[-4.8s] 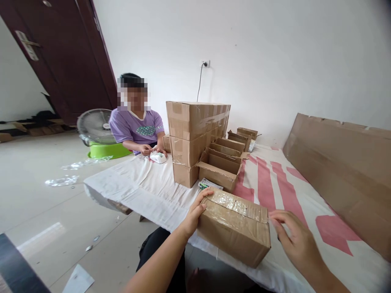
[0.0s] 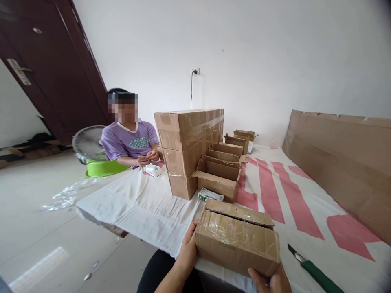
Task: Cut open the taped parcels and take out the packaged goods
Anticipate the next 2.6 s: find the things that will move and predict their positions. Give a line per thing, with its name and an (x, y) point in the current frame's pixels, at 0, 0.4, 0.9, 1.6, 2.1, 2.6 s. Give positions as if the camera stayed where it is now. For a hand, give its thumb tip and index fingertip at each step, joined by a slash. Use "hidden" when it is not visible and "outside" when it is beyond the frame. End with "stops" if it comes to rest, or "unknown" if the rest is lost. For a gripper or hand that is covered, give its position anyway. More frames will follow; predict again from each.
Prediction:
small taped cardboard box: (237, 238) (237, 241) (236, 244) (235, 242) (242, 247) (245, 250)
left hand: (202, 225)/(205, 220) (193, 223)/(202, 219) (195, 240)/(202, 232) (202, 240)/(206, 235) (235, 244)/(232, 238) (239, 240)/(226, 231)
right hand: (253, 266)/(260, 242) (257, 265)/(269, 237) outside/(276, 257) (235, 233)/(233, 206) (257, 228)/(239, 209) (247, 211)/(241, 213)

